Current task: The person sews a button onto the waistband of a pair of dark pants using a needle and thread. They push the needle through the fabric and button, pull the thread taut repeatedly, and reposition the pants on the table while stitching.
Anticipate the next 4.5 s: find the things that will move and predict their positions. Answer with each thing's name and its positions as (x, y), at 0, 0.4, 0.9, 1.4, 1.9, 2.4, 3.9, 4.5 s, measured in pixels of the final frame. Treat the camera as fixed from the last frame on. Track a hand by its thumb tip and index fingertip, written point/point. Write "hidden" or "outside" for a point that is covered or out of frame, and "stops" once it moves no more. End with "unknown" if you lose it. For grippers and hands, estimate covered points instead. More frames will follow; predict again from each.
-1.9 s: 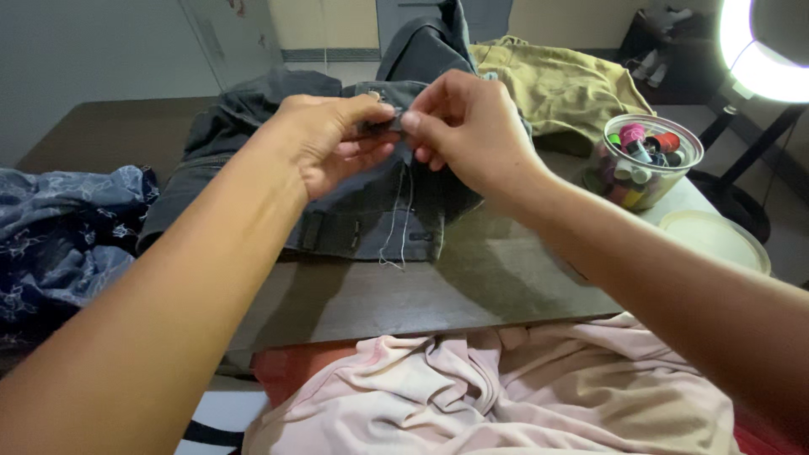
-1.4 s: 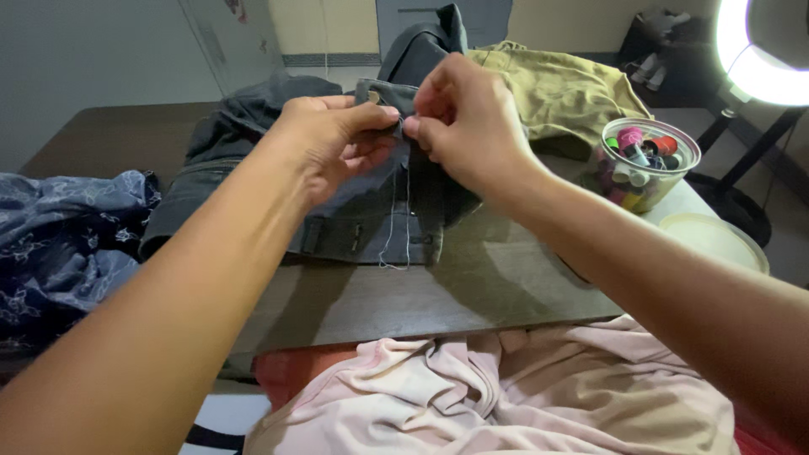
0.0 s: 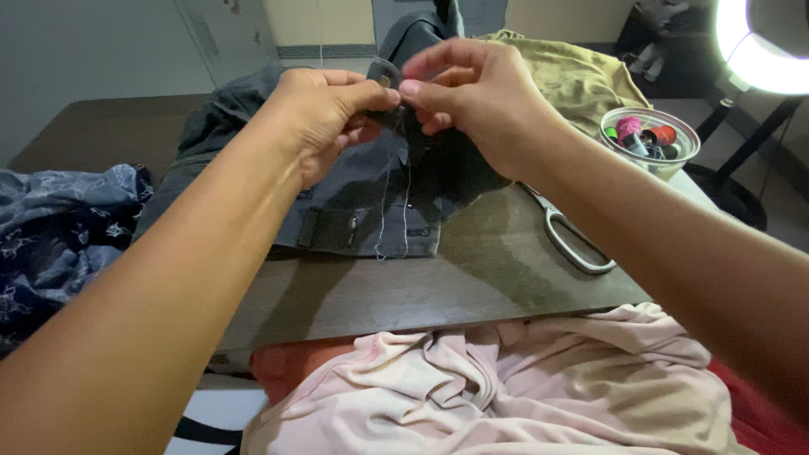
sewing needle with white thread: (399, 96) (401, 96) (455, 58) (472, 70) (423, 130) (405, 126) (415, 99) (426, 80)
left hand: (394, 96)/(388, 99) (397, 105)/(387, 96) (382, 102)/(381, 107) (370, 114)/(359, 111) (326, 137)/(320, 137) (355, 50)/(355, 62) (395, 154)/(400, 153) (395, 131)/(378, 112)
right hand: (404, 90)/(406, 84) (401, 86)/(405, 88) (467, 43)/(458, 57) (471, 63)/(473, 71) (432, 133)/(433, 132) (413, 122)/(412, 129) (424, 112)/(417, 103) (432, 100)/(431, 95)

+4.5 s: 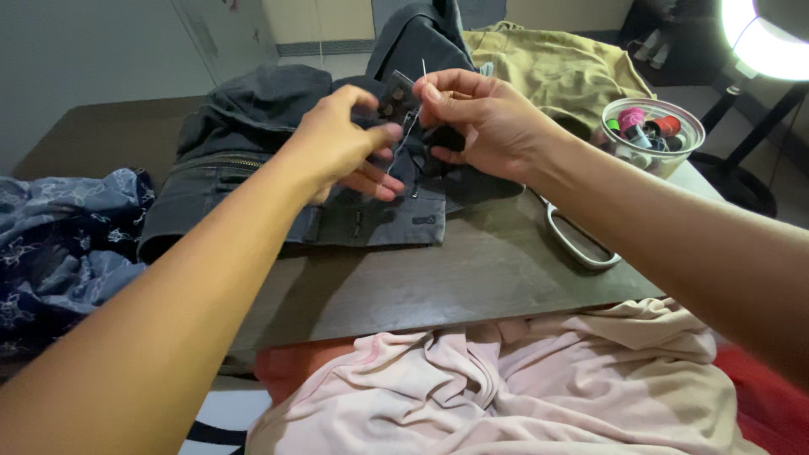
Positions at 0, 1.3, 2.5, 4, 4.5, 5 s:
sewing needle with white thread: (425, 75) (399, 241) (408, 198) (353, 302) (409, 195) (392, 75)
left hand: (395, 127)/(377, 108) (375, 73)/(363, 64) (373, 63)/(364, 66) (373, 69)/(365, 55) (386, 56)/(376, 52) (385, 60)/(375, 66)
right hand: (431, 95)/(430, 90) (407, 242)/(407, 246) (414, 198)/(410, 203) (369, 302)/(369, 314) (422, 180)/(431, 173) (402, 67)/(400, 72)

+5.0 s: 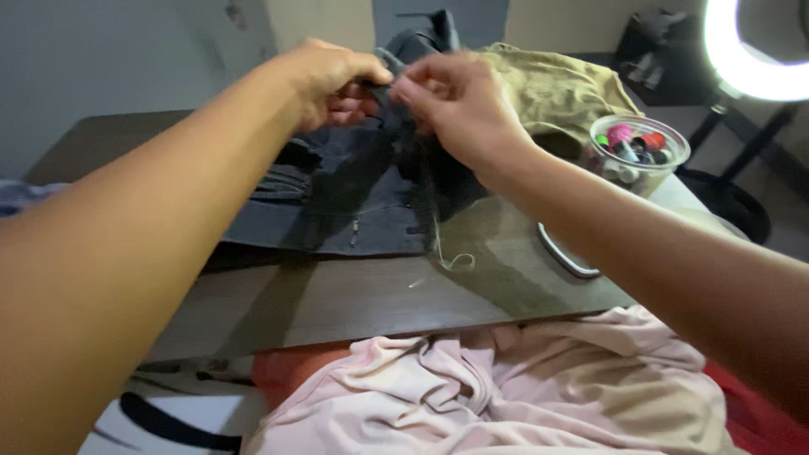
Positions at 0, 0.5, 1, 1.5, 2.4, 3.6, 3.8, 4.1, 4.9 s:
sewing needle with white thread: (393, 91) (391, 94) (393, 94) (399, 108) (415, 98) (428, 69) (433, 73) (415, 143) (415, 127)
left hand: (386, 77)/(377, 83) (391, 77)/(383, 80) (392, 77)/(382, 78) (392, 77)/(379, 78) (397, 101)/(389, 106) (396, 107)/(392, 111) (400, 116)/(390, 120) (389, 111)/(380, 125) (407, 124)/(392, 137)
right hand: (402, 84)/(400, 89) (408, 74)/(401, 87) (409, 96)/(404, 100) (403, 105)/(410, 128) (417, 85)/(435, 89) (429, 67)/(425, 96) (437, 66)/(430, 96) (420, 144)/(426, 130) (420, 136)/(425, 122)

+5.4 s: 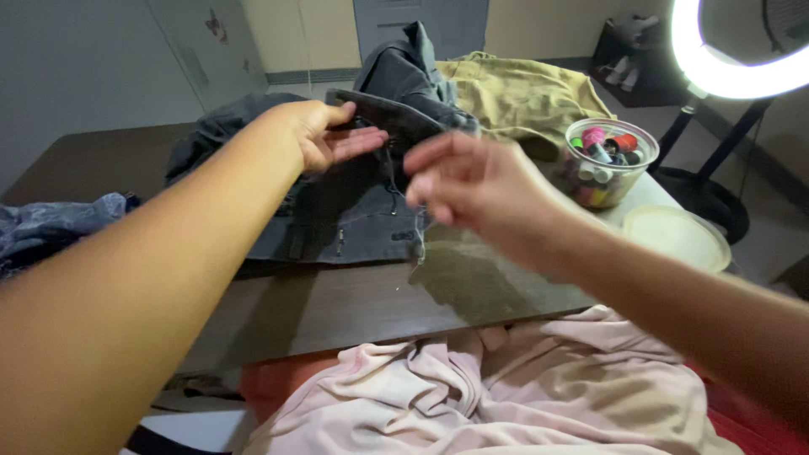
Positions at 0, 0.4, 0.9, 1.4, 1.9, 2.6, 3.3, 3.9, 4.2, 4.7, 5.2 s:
sewing needle with white thread: (412, 190) (428, 174) (408, 194) (422, 222) (438, 253) (449, 253) (461, 121) (592, 29) (496, 97) (396, 194) (403, 202)
left hand: (352, 101)/(363, 118) (357, 84)/(367, 100) (350, 82)/(360, 99) (339, 109)/(348, 119) (339, 104)/(351, 114) (332, 101)/(338, 105) (341, 115)/(338, 121) (336, 133)/(330, 141) (341, 139)/(330, 145) (336, 156)/(309, 171) (355, 139)/(346, 142)
right hand: (419, 189)/(410, 171) (429, 173)/(429, 174) (417, 202)/(416, 193) (494, 28)/(458, 70) (449, 233)/(451, 249) (461, 234)/(460, 247) (488, 96)/(480, 111) (598, 35)/(593, 42) (512, 94)/(512, 96) (408, 214)/(432, 204) (412, 207)/(415, 201)

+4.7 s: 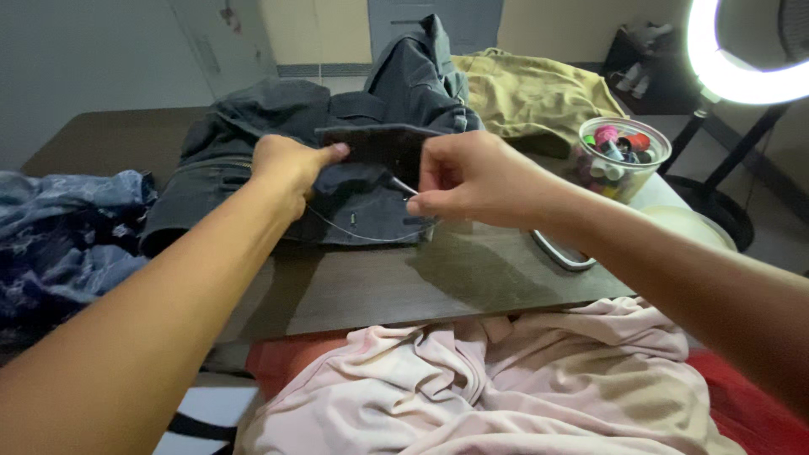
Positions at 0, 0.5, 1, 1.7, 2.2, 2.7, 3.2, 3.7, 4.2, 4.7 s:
sewing needle with white thread: (404, 187) (411, 195) (412, 174) (399, 119) (403, 128) (407, 137) (411, 145) (409, 165) stops
left hand: (346, 148)/(318, 162) (365, 132)/(356, 135) (369, 137)/(354, 141) (364, 125)/(369, 141) (376, 138)/(382, 154) (373, 152)/(378, 169) (397, 183)/(373, 193) (388, 153)/(380, 164) (387, 138)/(383, 143) (392, 135)/(387, 145)
right hand: (415, 208)/(439, 198) (420, 200)/(423, 195) (431, 168)/(422, 164) (401, 117)/(407, 108) (412, 146)/(412, 137) (413, 161)/(411, 154) (417, 133)/(413, 129) (420, 173)/(425, 171) (418, 166)/(423, 166) (420, 164)/(423, 171)

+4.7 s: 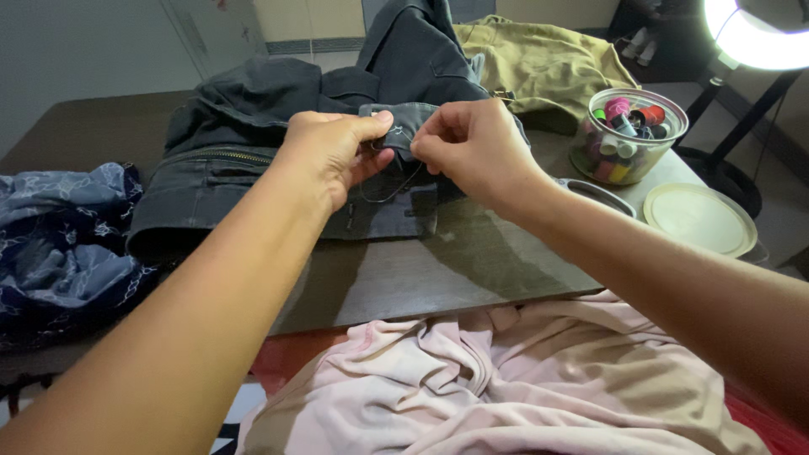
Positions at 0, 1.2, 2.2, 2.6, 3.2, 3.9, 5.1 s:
sewing needle with white thread: (408, 140) (413, 141) (411, 134) (412, 132) (417, 127) (421, 123) (418, 112)
left hand: (389, 115)/(384, 125) (391, 113)/(386, 121) (390, 109)/(385, 119) (386, 116)/(380, 124) (390, 110)/(381, 115) (387, 103)/(373, 108) (389, 107)/(382, 116)
right hand: (419, 145)/(422, 152) (422, 146)/(428, 141) (420, 138)/(421, 135) (427, 134)/(427, 129) (434, 136)/(427, 124) (437, 125)/(432, 118) (441, 113)/(433, 109)

